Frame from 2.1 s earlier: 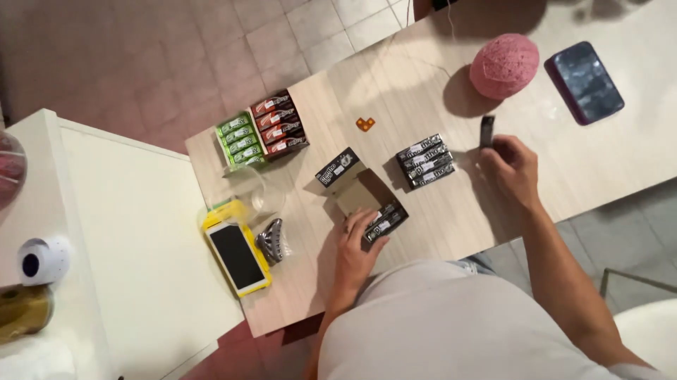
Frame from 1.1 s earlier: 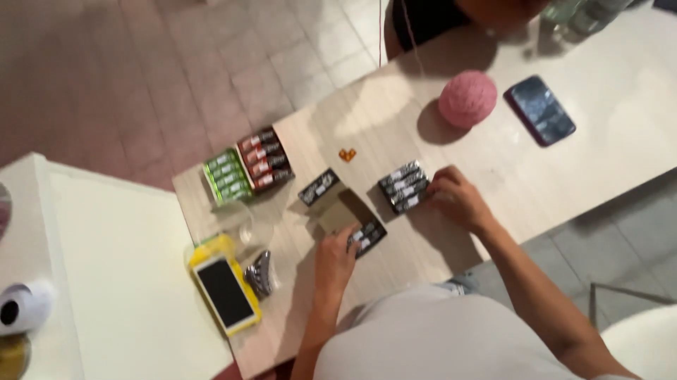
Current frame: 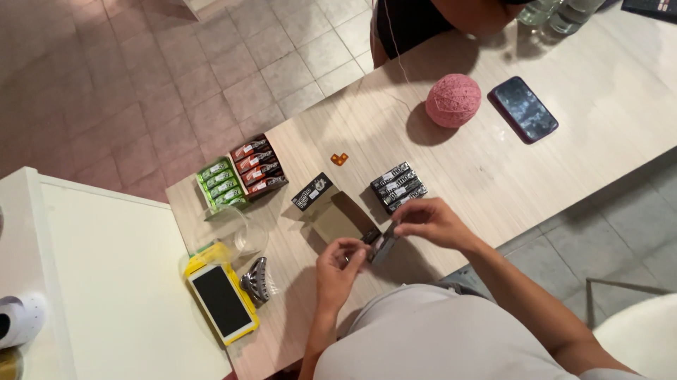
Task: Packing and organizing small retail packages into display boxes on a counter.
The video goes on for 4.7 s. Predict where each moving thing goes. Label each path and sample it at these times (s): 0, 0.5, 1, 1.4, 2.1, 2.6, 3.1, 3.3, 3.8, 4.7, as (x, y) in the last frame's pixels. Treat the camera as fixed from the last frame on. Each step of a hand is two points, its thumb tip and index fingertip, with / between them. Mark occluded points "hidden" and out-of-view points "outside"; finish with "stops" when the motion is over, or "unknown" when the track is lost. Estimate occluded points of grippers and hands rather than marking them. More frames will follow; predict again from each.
black candy pack: (383, 244) (358, 231) (354, 239) (351, 239) (354, 232) stops
black candy pack: (402, 189) (402, 189) (402, 189) (402, 189) (402, 189) (402, 189) (401, 188) (400, 189) (338, 212) (344, 226)
left hand: (364, 251)/(361, 245) (354, 256)/(353, 254) (349, 254)/(353, 252) (343, 257)/(355, 249) (352, 253)/(355, 238) (353, 241)/(354, 233) (353, 239)/(354, 234) (353, 240)/(354, 235) (345, 252)/(354, 241) (350, 248)/(353, 240)
right hand: (392, 233)/(391, 222) (366, 225)/(361, 220) (371, 229)/(366, 234) (362, 237)/(357, 231) (370, 237)/(357, 233) (386, 219)/(370, 214) (410, 201)/(402, 196) (407, 199)/(401, 201) (342, 210)/(329, 208) (341, 230)/(338, 225)

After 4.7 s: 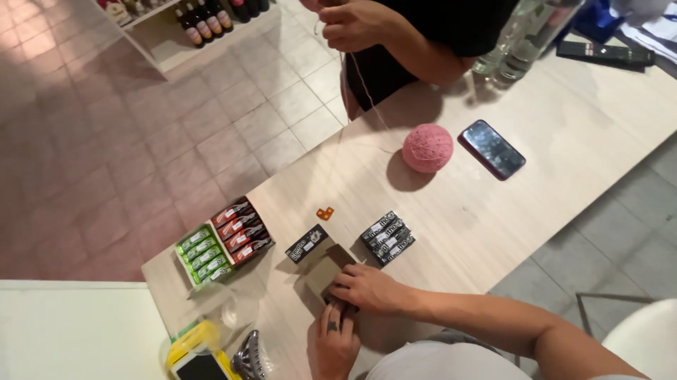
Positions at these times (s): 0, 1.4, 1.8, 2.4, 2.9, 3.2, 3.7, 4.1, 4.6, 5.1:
black candy pack: (386, 233) (386, 233) (386, 233) (386, 233) (386, 233) (386, 233) (384, 237) (353, 261) (332, 282) (331, 285)
right hand: (337, 297)/(333, 291) (551, 231)/(519, 213) (532, 218)/(505, 210) (408, 250)/(402, 233) (397, 246)/(390, 238) (398, 245)/(390, 239) (398, 247)/(391, 240) (364, 260)/(352, 255) (332, 280)/(329, 279) (340, 284)/(329, 282)

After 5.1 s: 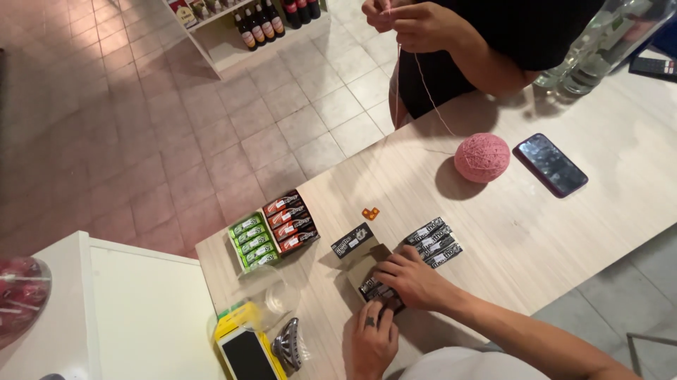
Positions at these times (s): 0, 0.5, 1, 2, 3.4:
black candy pack: (425, 229) (425, 229) (427, 238) (375, 265) (375, 273)
right hand: (386, 281)/(375, 278) (431, 245)/(420, 234) (431, 248)/(427, 248) (379, 271)/(374, 261) (437, 242)/(425, 230)

